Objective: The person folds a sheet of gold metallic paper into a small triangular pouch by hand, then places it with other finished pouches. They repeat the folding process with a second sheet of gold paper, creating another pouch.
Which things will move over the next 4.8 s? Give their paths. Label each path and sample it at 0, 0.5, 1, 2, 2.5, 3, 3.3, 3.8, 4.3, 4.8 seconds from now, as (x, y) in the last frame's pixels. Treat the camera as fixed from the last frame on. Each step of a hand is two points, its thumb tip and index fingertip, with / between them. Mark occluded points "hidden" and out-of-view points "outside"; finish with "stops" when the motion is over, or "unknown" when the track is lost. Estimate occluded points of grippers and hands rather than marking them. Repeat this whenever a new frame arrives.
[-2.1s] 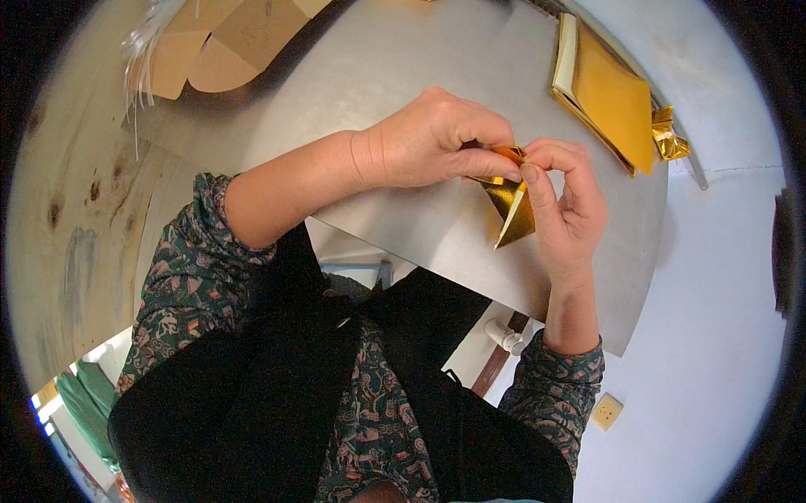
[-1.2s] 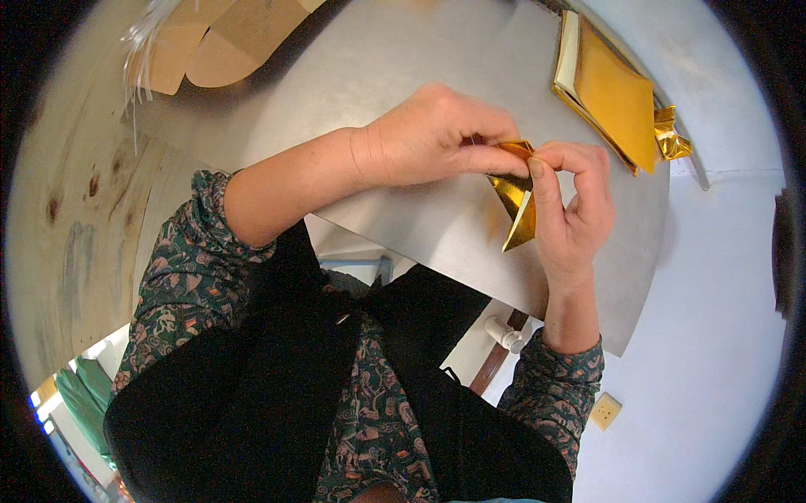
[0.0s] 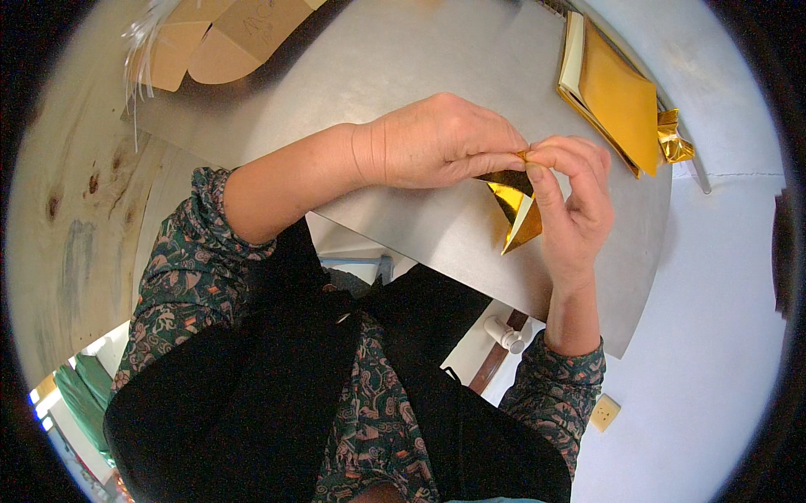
folded gold paper pouch: (518, 204) (517, 191) (519, 172) (521, 181) (522, 183) (521, 185) (520, 180) (523, 188) (521, 209) (530, 207)
left hand: (511, 170)/(520, 158) (517, 148)/(517, 141) (516, 134)/(512, 147) (515, 149)/(520, 147) (513, 147)/(514, 148) (508, 142)/(506, 140) (514, 142)/(515, 148) (513, 151)/(505, 149) (515, 175)/(509, 168) (518, 175)/(505, 176)
right hand: (527, 167)/(531, 158) (523, 163)/(534, 147) (528, 163)/(537, 159) (521, 169)/(531, 165) (523, 168)/(534, 170) (530, 163)/(536, 166) (526, 167)/(535, 173) (533, 166)/(538, 156) (538, 162)/(537, 153) (550, 157)/(549, 157)

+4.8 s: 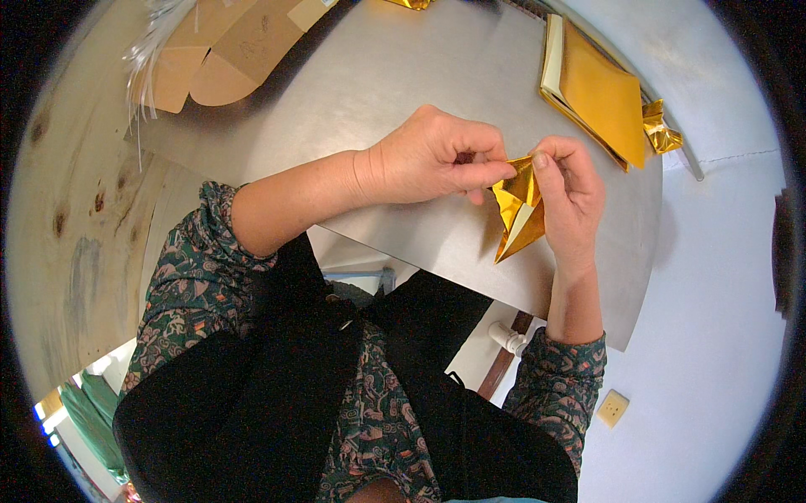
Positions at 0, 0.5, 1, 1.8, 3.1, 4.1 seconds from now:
folded gold paper pouch: (519, 206) (521, 196) (513, 201) (525, 187) (462, 147) (445, 185)
left hand: (505, 177)/(493, 179) (504, 176)/(478, 181) (505, 168)/(484, 169) (495, 157)/(496, 176) (414, 123)/(442, 122) (405, 236)/(426, 190)
right hand: (534, 158)/(533, 158) (539, 153)/(538, 151) (525, 156)/(523, 154) (546, 148)/(543, 146) (494, 189)/(488, 154) (461, 274)/(465, 212)

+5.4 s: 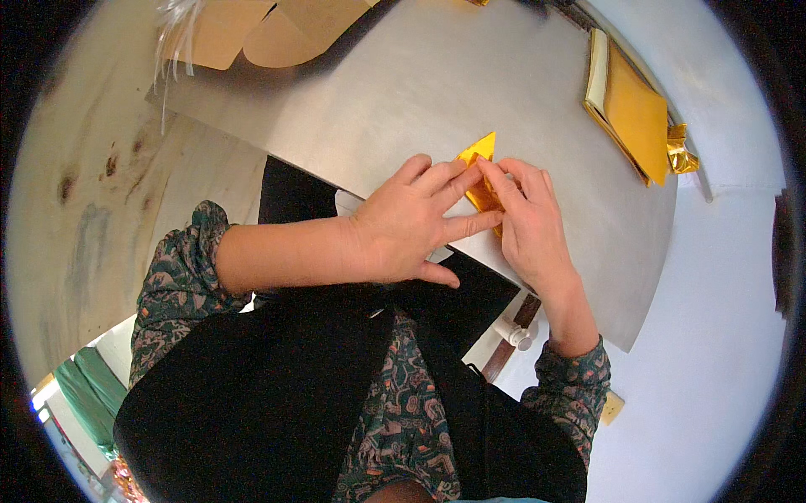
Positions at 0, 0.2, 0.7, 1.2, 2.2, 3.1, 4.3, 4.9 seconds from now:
folded gold paper pouch: (481, 184) (483, 186) (480, 187) (480, 183) (468, 223) (546, 66) (513, 37) outside
left hand: (453, 279)/(495, 213) (453, 283)/(498, 215) (449, 284)/(485, 202) (447, 280)/(483, 201) (429, 249)/(460, 223) (527, 52)/(523, 57) (458, 14)/(453, 4) outside
right hand: (498, 205)/(485, 162) (497, 205)/(482, 160) (491, 204)/(475, 156) (490, 192)/(475, 139) (516, 244)/(513, 226) (589, 122)/(602, 88) (530, 65)/(532, 58) (499, 10)/(505, 9)

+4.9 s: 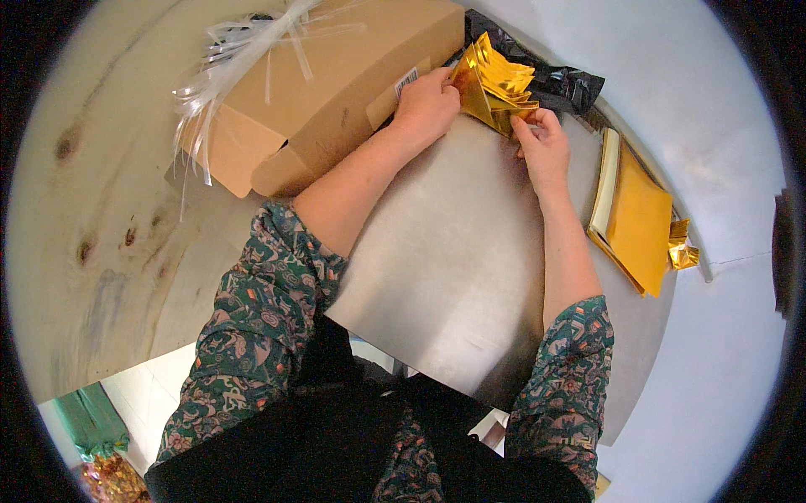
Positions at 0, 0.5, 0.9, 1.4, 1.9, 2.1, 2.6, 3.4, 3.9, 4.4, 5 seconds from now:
folded gold paper pouch: (485, 101) (485, 104) (500, 114) (499, 116) (500, 116) (498, 116) (490, 112) (492, 112) (485, 114) (485, 108) hidden
left hand: (446, 86)/(447, 69) (459, 95)/(452, 81) (468, 103)/(465, 105) (468, 94)/(467, 104) (470, 98)/(468, 104) (468, 95)/(465, 102) (457, 91)/(457, 95) (459, 91)/(457, 92) (454, 99)/(448, 98) (455, 99)/(449, 89) (453, 90)/(440, 62)
right hand: (514, 118)/(520, 116) (509, 117)/(517, 113) (531, 117)/(526, 121) (530, 124)/(532, 129) (533, 126)/(536, 133) (535, 125)/(532, 132) (526, 122)/(522, 128) (517, 120)/(524, 133) (504, 132)/(509, 136) (505, 129)/(522, 109) (495, 113)/(512, 96)

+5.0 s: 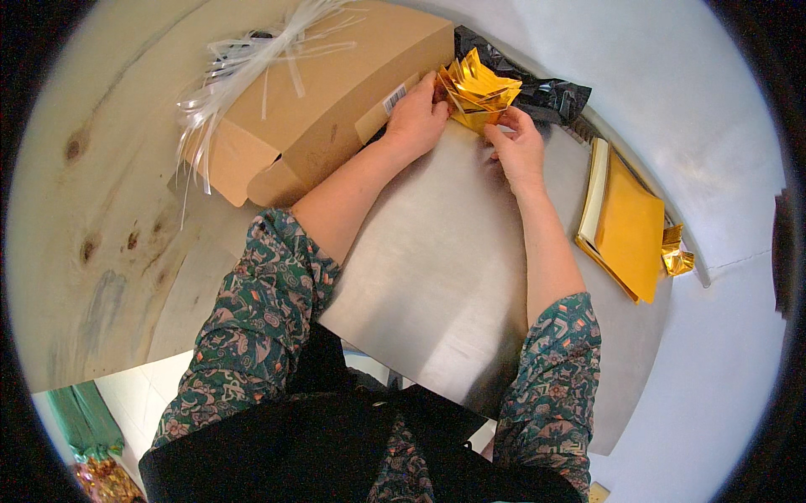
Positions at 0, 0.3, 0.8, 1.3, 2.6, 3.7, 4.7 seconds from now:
left hand: (443, 104)/(432, 78) (442, 99)/(436, 80) (437, 96)/(441, 80) (438, 97)/(445, 79) (476, 147)/(457, 116) (453, 115)/(441, 102) (457, 104)/(437, 81)
right hand: (485, 126)/(501, 109) (491, 119)/(503, 114) (488, 119)/(500, 121) (486, 122)/(498, 116) (499, 141)/(492, 126) (506, 128)/(517, 103) (486, 128)/(503, 114)

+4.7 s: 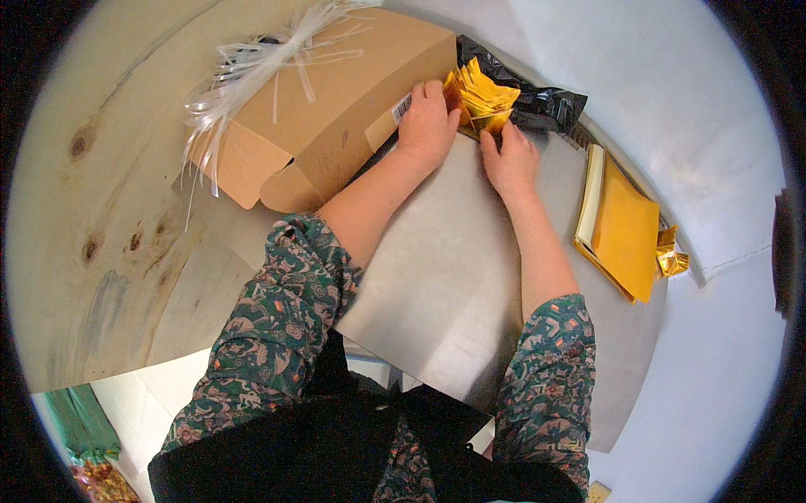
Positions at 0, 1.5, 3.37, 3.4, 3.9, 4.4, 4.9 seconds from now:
stack of folded gold pouches: (480, 98) (481, 98) (493, 156) (495, 157) (499, 144) (510, 164) (492, 170)
left hand: (456, 111)/(437, 89) (457, 103)/(452, 89) (472, 135)/(460, 148) (472, 133)/(461, 146) (475, 125)/(472, 138) (479, 176)/(478, 162) (496, 190)/(489, 176)
right hand: (484, 135)/(501, 121) (484, 113)/(518, 97) (534, 162)/(525, 167) (534, 162)/(525, 166) (543, 157)/(537, 160) (542, 144)/(532, 134) (511, 164)/(508, 137)

